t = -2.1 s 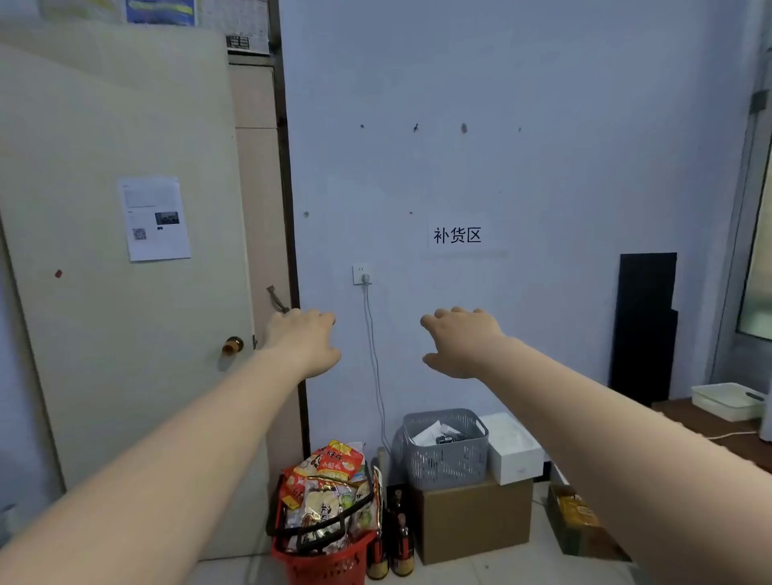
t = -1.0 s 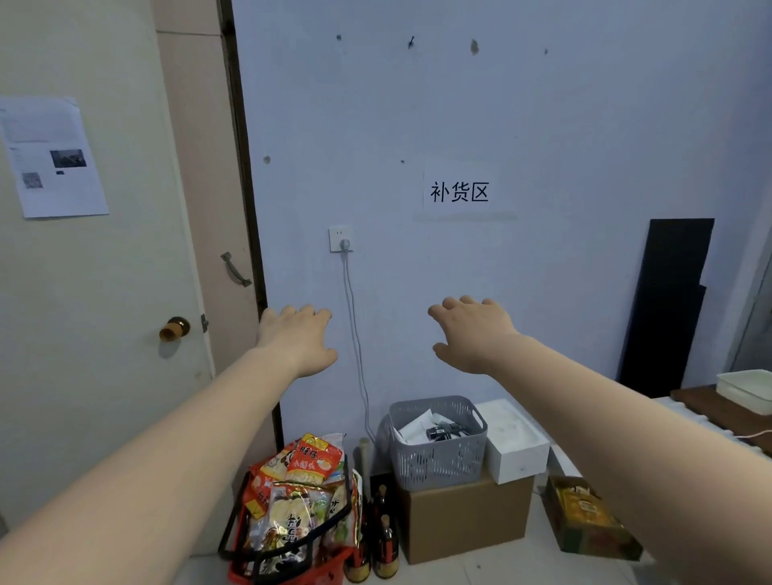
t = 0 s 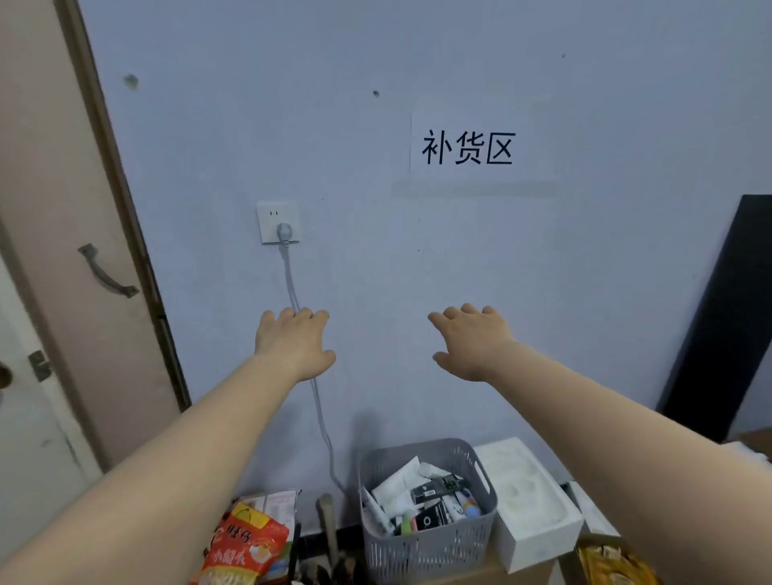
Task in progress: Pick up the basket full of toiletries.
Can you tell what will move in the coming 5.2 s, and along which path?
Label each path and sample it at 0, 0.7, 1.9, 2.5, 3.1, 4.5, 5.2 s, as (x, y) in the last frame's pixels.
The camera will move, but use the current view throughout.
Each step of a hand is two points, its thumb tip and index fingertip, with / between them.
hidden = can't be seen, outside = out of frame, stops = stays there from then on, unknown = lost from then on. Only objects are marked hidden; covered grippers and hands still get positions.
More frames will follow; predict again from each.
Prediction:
gray plastic basket: (427, 509) (427, 509) (425, 509) (425, 503) (403, 471) outside hidden
left hand: (332, 343)/(325, 306) (397, 352)/(385, 333) (372, 485)/(361, 507) (358, 464)/(365, 492) (329, 438)/(324, 496) unknown
right hand: (431, 343)/(431, 313) (463, 344)/(455, 330) (472, 471)/(477, 477) (470, 450)/(473, 469) (440, 407)/(445, 419) outside unknown

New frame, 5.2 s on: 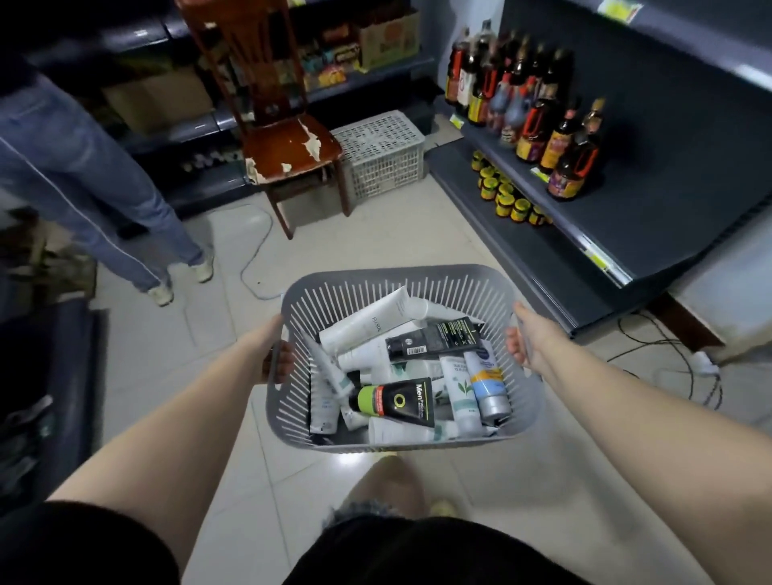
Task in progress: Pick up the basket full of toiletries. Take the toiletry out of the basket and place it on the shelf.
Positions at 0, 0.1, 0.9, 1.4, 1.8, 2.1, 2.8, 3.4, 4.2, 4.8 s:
gray plastic basket: (403, 358) (401, 338) (402, 175) (398, 120) (383, 85) (377, 71) (361, 67) (362, 99) (370, 119) (372, 133)
white FLORAL tube: (367, 321) (367, 321) (367, 321) (367, 321) (367, 321) (367, 321) (367, 321) (367, 321) (367, 321) (356, 108)
white green-tea tube: (442, 311) (442, 311) (442, 311) (442, 311) (442, 311) (442, 311) (442, 311) (442, 311) (442, 311) (374, 107)
left hand: (296, 308)/(290, 348) (298, 292)/(289, 327) (326, 147)/(329, 159) (331, 100)/(337, 111) (320, 60)/(328, 76) (320, 45)/(329, 65) (309, 52)/(316, 62) (317, 82)/(324, 97) (332, 105)/(332, 112) (354, 110)/(348, 110)
right hand: (512, 302)/(504, 330) (500, 280)/(494, 305) (464, 128)/(462, 144) (443, 76)/(445, 87) (423, 47)/(426, 54) (412, 34)/(415, 42) (388, 27)/(391, 34) (387, 63)/(387, 64) (392, 87)/(395, 89) (372, 103)/(377, 109)

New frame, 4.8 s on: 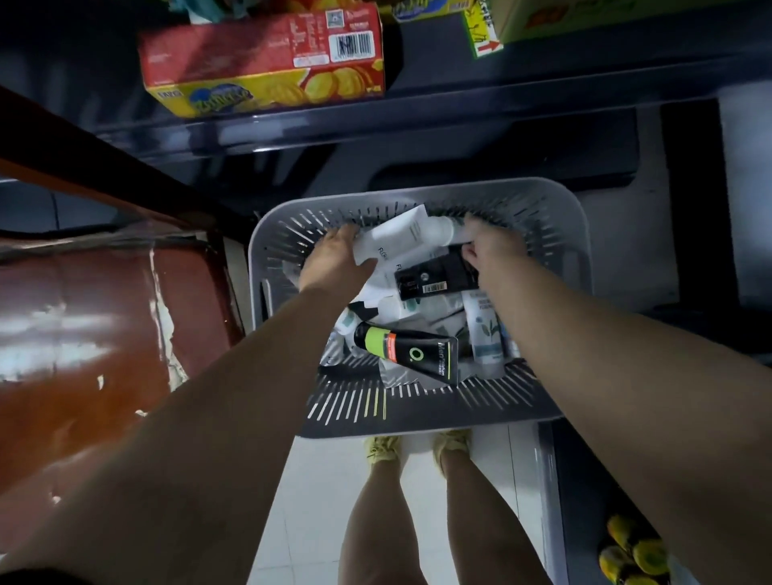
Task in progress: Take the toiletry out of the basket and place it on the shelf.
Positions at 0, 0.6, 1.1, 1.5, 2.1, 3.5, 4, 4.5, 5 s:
white green-tea tube: (456, 230) (464, 246) (643, 249) hidden hidden hidden hidden hidden hidden
left hand: (373, 257)/(357, 226) (376, 255)/(362, 243) unknown
right hand: (458, 214)/(465, 239) (453, 230)/(463, 237) unknown

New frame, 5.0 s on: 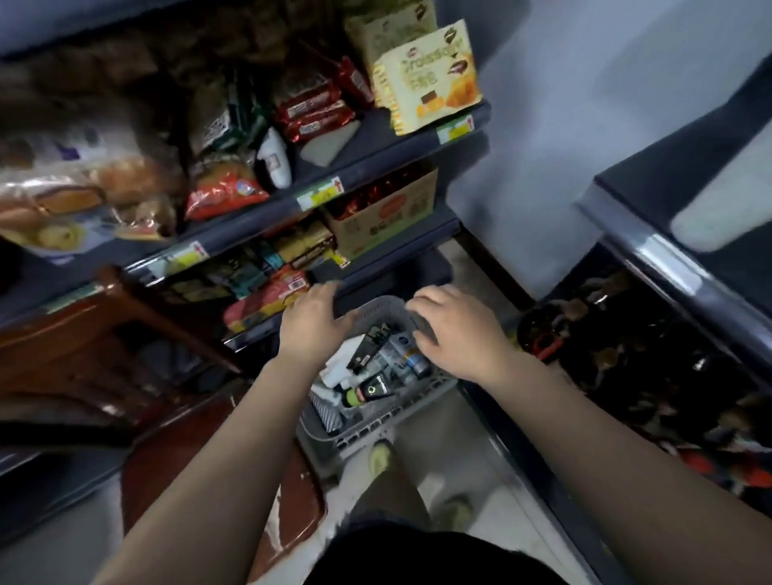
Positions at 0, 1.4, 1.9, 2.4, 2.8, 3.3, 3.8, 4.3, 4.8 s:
black tube with purple band: (368, 347) (369, 342) (352, 347) (341, 286) (425, 234) outside hidden hidden hidden
black tube with orange band: (368, 391) (370, 382) (365, 368) (382, 307) (499, 297) outside hidden hidden hidden
left hand: (354, 306)/(340, 278) (366, 364)/(356, 347) (347, 365)/(341, 351) (332, 303)/(342, 307) (432, 250)/(441, 258) outside unknown
right hand: (411, 324)/(403, 296) (378, 378)/(383, 380) (381, 358)/(379, 358) (402, 281)/(398, 279) (527, 222)/(527, 222) outside unknown

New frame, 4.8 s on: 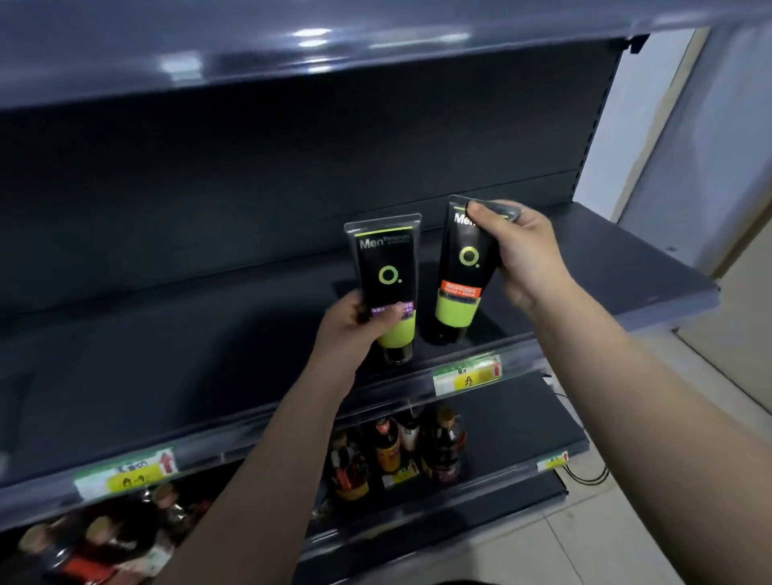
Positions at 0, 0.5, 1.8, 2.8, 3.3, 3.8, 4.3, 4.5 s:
black tube with orange band: (467, 268) (450, 266) (422, 243) hidden hidden hidden hidden hidden
left hand: (400, 305)/(399, 289) (404, 311)/(403, 290) (350, 319)/(330, 295) unknown
right hand: (465, 208)/(469, 207) (438, 219)/(439, 217) (436, 223)/(425, 213) outside outside outside outside outside

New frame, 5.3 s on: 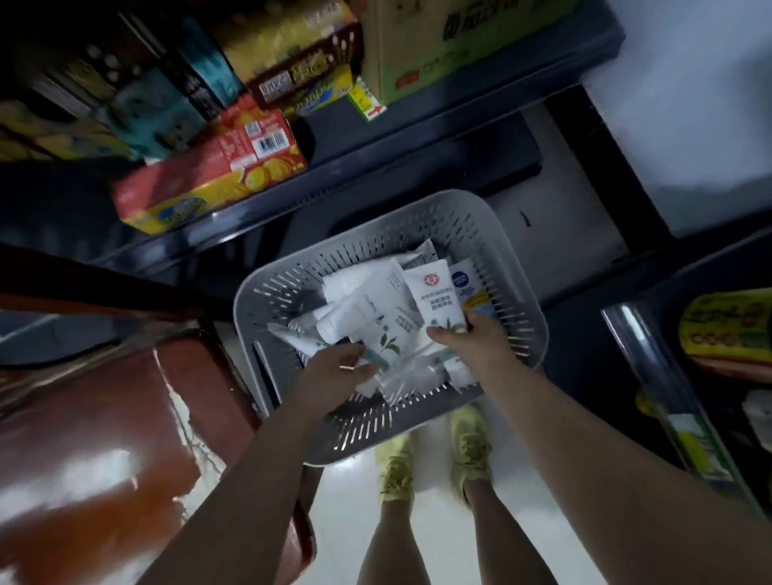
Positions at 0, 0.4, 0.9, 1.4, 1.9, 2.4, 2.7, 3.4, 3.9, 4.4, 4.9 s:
white green-tea tube: (388, 334) (601, 297) hidden hidden hidden hidden hidden hidden hidden hidden hidden
white green-tea tube: (440, 311) outside hidden hidden hidden hidden hidden hidden hidden hidden hidden
left hand: (377, 364)/(368, 347) (482, 461)/(470, 370) unknown
right hand: (426, 329)/(433, 324) outside/(749, 240) unknown

